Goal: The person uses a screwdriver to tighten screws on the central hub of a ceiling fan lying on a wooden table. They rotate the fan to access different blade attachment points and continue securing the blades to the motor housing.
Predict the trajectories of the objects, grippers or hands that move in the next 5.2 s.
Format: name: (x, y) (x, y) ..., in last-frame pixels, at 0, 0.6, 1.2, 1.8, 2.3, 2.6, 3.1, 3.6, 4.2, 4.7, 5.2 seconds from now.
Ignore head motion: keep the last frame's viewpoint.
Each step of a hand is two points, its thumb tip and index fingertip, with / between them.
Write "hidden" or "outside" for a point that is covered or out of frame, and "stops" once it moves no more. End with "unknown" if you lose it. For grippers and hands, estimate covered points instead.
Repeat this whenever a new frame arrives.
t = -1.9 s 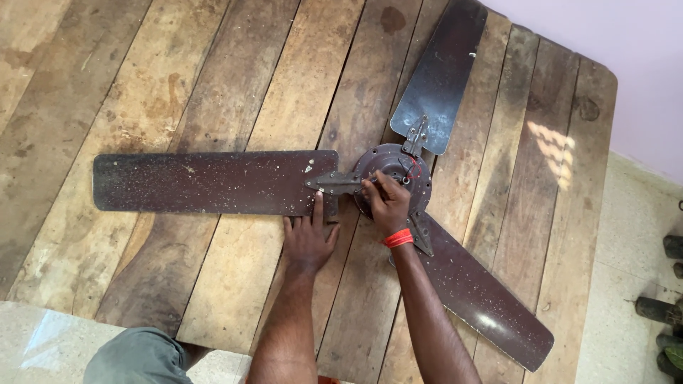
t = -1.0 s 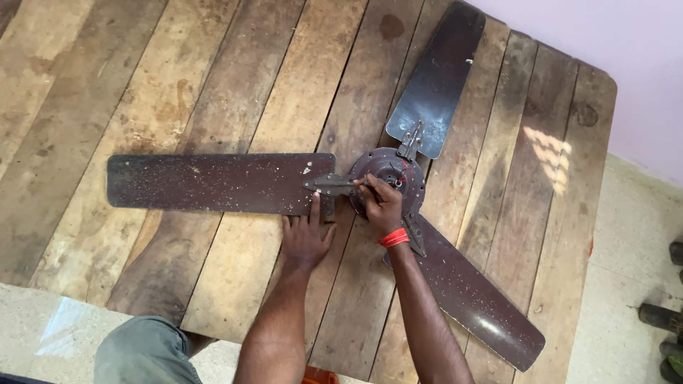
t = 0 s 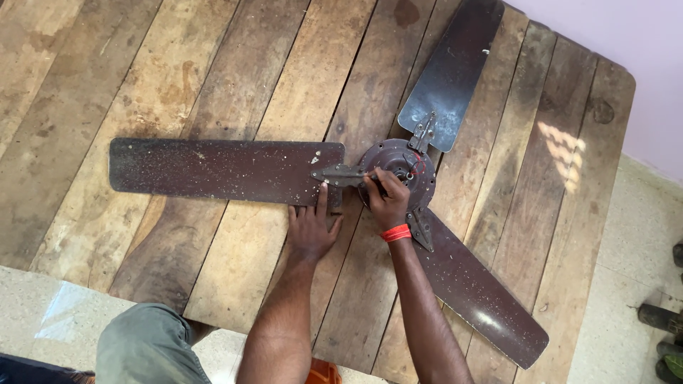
small screwdriver: (372, 175) (376, 176) (373, 178) (382, 168) (375, 167) (371, 169) (371, 165) (373, 173) (371, 170) (374, 176) (352, 208)
right hand: (367, 178)/(373, 168) (371, 178)/(372, 171) (367, 178)/(373, 174) (374, 167)/(381, 158) (372, 168)/(376, 154) (362, 169)/(368, 163) (367, 167)/(369, 153) (365, 168)/(372, 156) (362, 167)/(375, 166) (372, 180)/(373, 178) (344, 222)/(342, 216)

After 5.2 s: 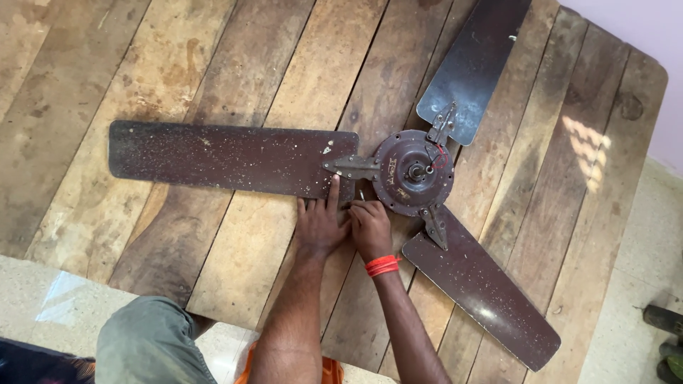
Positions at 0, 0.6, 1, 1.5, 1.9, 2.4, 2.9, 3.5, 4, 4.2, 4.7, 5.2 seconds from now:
small screwdriver: (362, 197) (377, 201) (434, 220) (453, 200) (443, 191) (439, 190) (445, 191) (462, 176) (449, 173) (451, 175) (449, 191) (429, 248)
left hand: (355, 219)/(332, 176) (357, 222)/(331, 177) (362, 222)/(334, 176) (362, 222)/(336, 177) (363, 222)/(336, 177) (364, 221)/(337, 176) (363, 222)/(336, 177) (364, 222)/(337, 178) (364, 221)/(337, 177) (364, 222)/(338, 177) (365, 219)/(338, 175) (365, 212)/(350, 174)
right hand: (353, 212)/(351, 206) (361, 215)/(363, 210) (428, 212)/(430, 207) (444, 183)/(448, 178) (434, 180)/(436, 173) (427, 180)/(432, 177) (427, 186)/(446, 170) (462, 174)/(462, 167) (444, 176)/(460, 159) (445, 176)/(457, 163) (436, 182)/(448, 188) (427, 249)/(437, 229)

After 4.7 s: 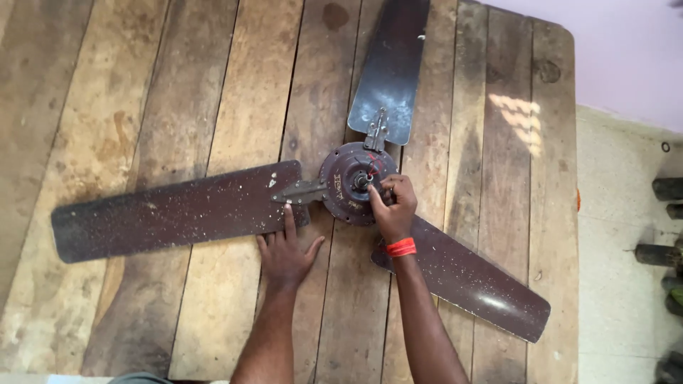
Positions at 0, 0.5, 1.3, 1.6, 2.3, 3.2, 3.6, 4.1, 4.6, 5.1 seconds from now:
small screwdriver: (385, 193) (384, 251) (391, 208) (383, 195) (387, 193) (385, 193) (395, 183) (389, 178) (394, 180) (389, 174)
left hand: (323, 240)/(285, 206) (321, 233)/(294, 202) (366, 252)/(336, 209) (371, 248)/(337, 201) stops
right hand: (372, 188)/(384, 191) (381, 253)/(387, 232) (374, 199)/(385, 186) (368, 189)/(374, 180) (373, 189)/(378, 176) (369, 189)/(375, 176) (382, 185)/(389, 168) (377, 179)/(382, 176) (388, 175)/(388, 171) (379, 177)/(383, 170)

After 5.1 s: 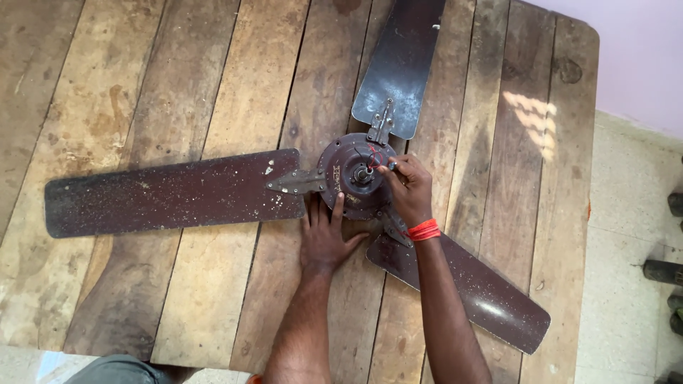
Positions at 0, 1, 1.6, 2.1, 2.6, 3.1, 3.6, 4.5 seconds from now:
small screwdriver: (392, 166) (387, 170) (383, 169) (378, 167) (382, 173) (383, 173) (385, 176) (386, 182)

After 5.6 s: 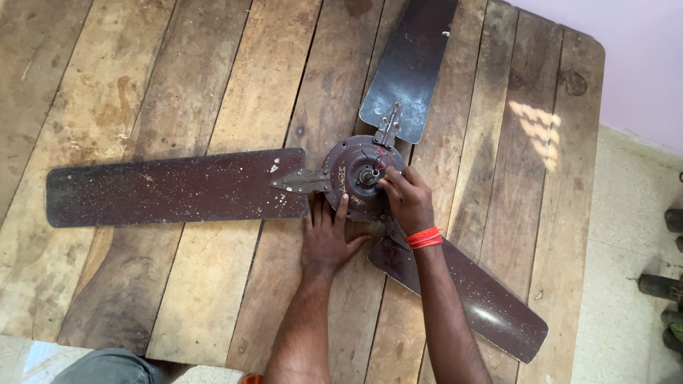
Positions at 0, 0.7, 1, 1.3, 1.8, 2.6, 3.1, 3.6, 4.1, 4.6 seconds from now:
right hand: (382, 182)/(388, 167) (388, 185)/(396, 159) (384, 184)/(387, 172) (383, 182)/(390, 175) (380, 180)/(387, 177) (385, 185)/(392, 174) (396, 180)/(396, 168) (384, 182)/(391, 174) stops

